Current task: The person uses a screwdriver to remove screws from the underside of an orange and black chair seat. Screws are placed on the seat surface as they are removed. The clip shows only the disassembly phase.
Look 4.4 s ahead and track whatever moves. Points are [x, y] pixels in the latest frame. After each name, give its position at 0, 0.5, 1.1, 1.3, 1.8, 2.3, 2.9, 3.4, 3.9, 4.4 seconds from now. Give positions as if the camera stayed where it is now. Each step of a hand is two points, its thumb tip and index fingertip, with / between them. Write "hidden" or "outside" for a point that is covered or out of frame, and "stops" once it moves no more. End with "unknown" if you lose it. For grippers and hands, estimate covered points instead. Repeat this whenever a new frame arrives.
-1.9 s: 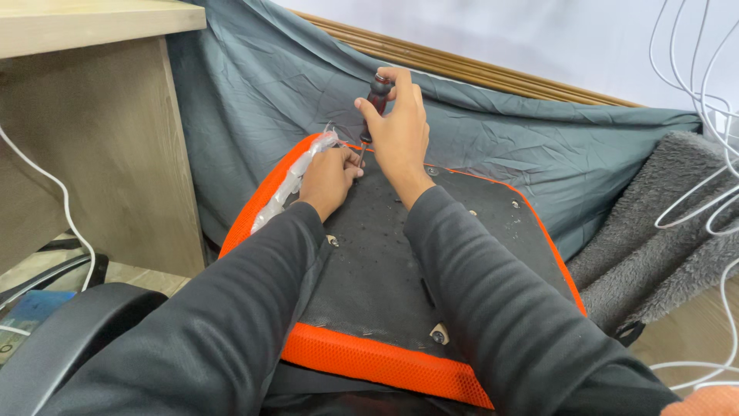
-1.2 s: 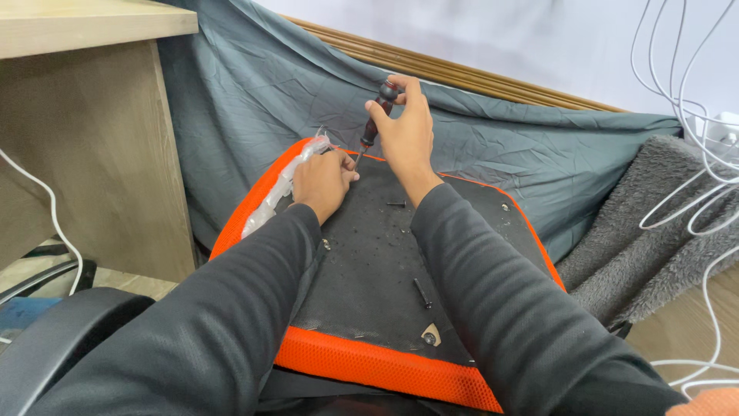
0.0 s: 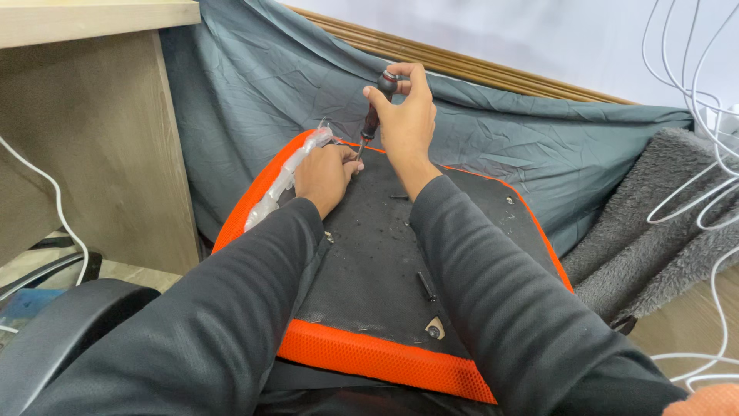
red and black screwdriver: [373, 117] [372, 113] [377, 118] [378, 119] [371, 118] [363, 116] [372, 118] [364, 116] [378, 120] [399, 153]
left hand: [361, 166]/[354, 163] [361, 164]/[359, 157] [361, 167]/[353, 162] [361, 168]/[352, 162] [355, 166]/[355, 158] [358, 169]/[351, 165] [359, 167]/[358, 160] [359, 165]/[352, 159] [363, 169]/[357, 161] [338, 138]/[343, 143]
right hand: [369, 94]/[393, 78] [379, 89]/[389, 62] [370, 93]/[400, 68] [376, 99]/[402, 75] [377, 98]/[396, 70] [355, 98]/[379, 72] [366, 96]/[390, 76] [363, 99]/[373, 61] [370, 113]/[398, 67] [397, 146]/[429, 131]

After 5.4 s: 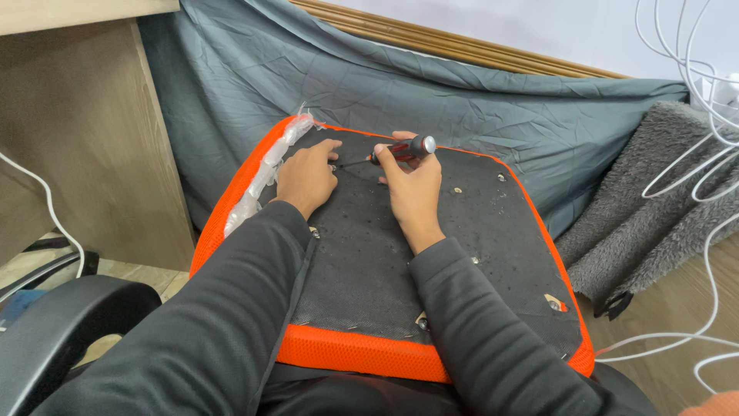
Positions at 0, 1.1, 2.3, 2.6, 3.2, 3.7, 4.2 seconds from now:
red and black screwdriver: [386, 154] [383, 154] [355, 105] [351, 98] [355, 98] [348, 94] [351, 99]
left hand: [327, 171]/[336, 145] [327, 174]/[333, 147] [349, 135]/[350, 115] [343, 121]/[346, 100] [350, 119]/[348, 108] [351, 118]/[345, 109] [346, 141]/[349, 128]
right hand: [380, 147]/[394, 134] [374, 148]/[388, 137] [342, 105]/[355, 102] [347, 104]/[364, 105] [375, 140]/[369, 153] [366, 148]/[364, 164] [365, 149]/[364, 165]

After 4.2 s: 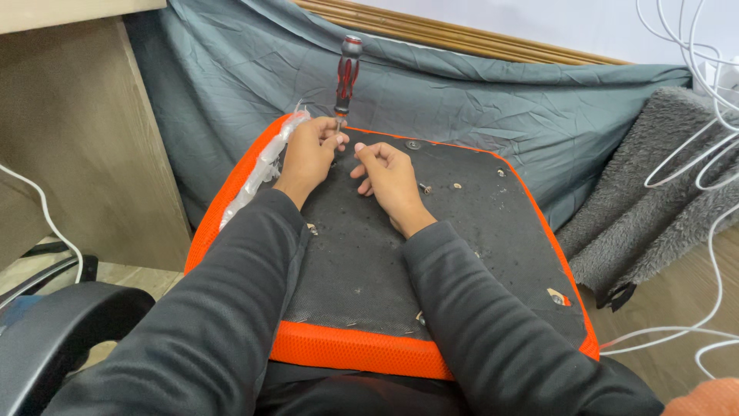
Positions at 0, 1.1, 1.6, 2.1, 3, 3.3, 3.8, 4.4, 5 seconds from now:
left hand: [340, 138]/[343, 125] [339, 140]/[327, 138] [340, 145]/[328, 141] [342, 144]/[329, 141] [334, 154]/[336, 143] [337, 156]/[335, 150] [339, 158]/[331, 152] [332, 152]/[335, 142] [337, 155]/[333, 149]
right hand: [359, 146]/[358, 162] [355, 150]/[355, 164] [331, 85]/[366, 54] [322, 84]/[340, 39] [340, 78]/[364, 44] [334, 80]/[356, 48] [329, 81]/[347, 43] [345, 82]/[358, 38] [334, 79]/[361, 51]

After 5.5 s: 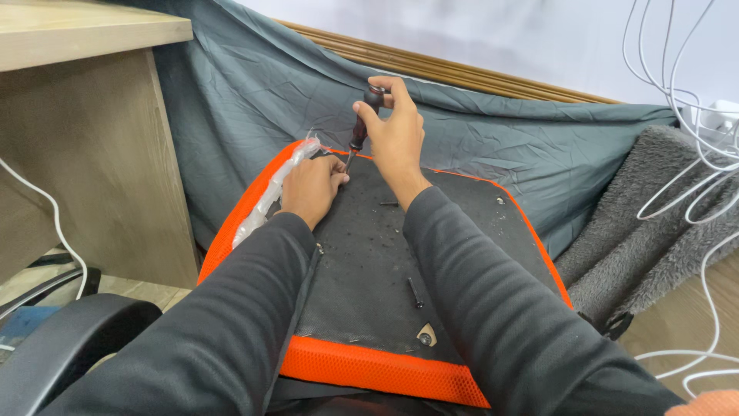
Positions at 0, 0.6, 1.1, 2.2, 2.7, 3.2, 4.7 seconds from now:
left hand: [347, 177]/[340, 171] [337, 174]/[343, 171] [327, 190]/[337, 178] [342, 183]/[339, 177] [344, 182]/[338, 179] [343, 181]/[337, 178] [345, 176]/[342, 171]
right hand: [357, 107]/[375, 83] [357, 119]/[381, 81] [360, 120]/[378, 80] [354, 117]/[376, 84] [362, 114]/[376, 82] [353, 118]/[366, 83] [356, 134]/[390, 95]

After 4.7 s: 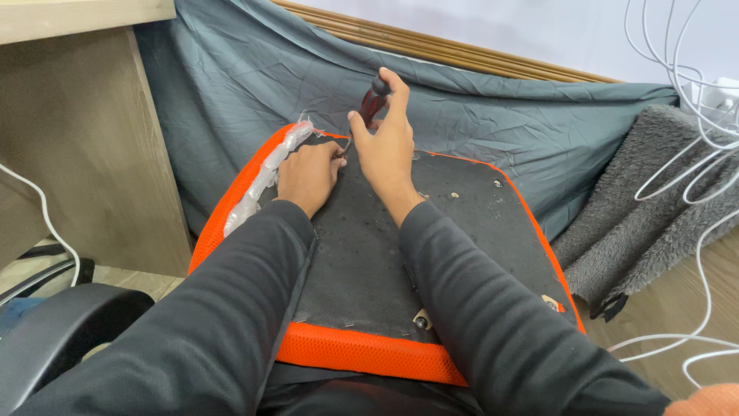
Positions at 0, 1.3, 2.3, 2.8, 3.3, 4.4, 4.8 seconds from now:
red and black screwdriver: [364, 118] [396, 157] [392, 157] [404, 161] [454, 164] [467, 162] [463, 163]
left hand: [342, 160]/[339, 155] [335, 175]/[325, 175] [335, 170]/[328, 172] [331, 175]/[331, 173] [333, 176]/[330, 176] [391, 190]/[381, 186] [384, 188]/[369, 180]
right hand: [352, 116]/[387, 74] [410, 150]/[448, 140] [412, 147]/[437, 142] [432, 145]/[451, 145] [488, 128]/[502, 129] [461, 132]/[446, 148] [453, 137]/[438, 157]

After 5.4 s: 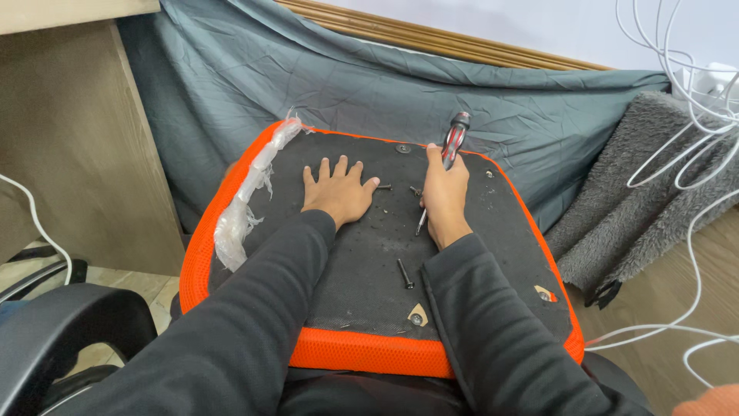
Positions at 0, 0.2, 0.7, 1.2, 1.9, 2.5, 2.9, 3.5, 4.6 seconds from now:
red and black screwdriver: [445, 165] [445, 168] [445, 168] [454, 165] [409, 126] [357, 123] [347, 110] [341, 99] [324, 93]
left hand: [374, 180]/[358, 162] [375, 181]/[358, 161] [375, 179]/[360, 160] [376, 177]/[361, 157] [329, 162]/[323, 129] [308, 162]/[316, 140] [323, 158]/[327, 143] [328, 145]/[329, 136] [327, 141]/[322, 143]
right hand: [433, 146]/[430, 160] [435, 147]/[433, 163] [434, 149]/[432, 165] [452, 143]/[432, 150] [414, 105]/[402, 118] [348, 106]/[346, 117] [326, 111]/[338, 108] [323, 114]/[345, 86] [364, 153]/[366, 148]

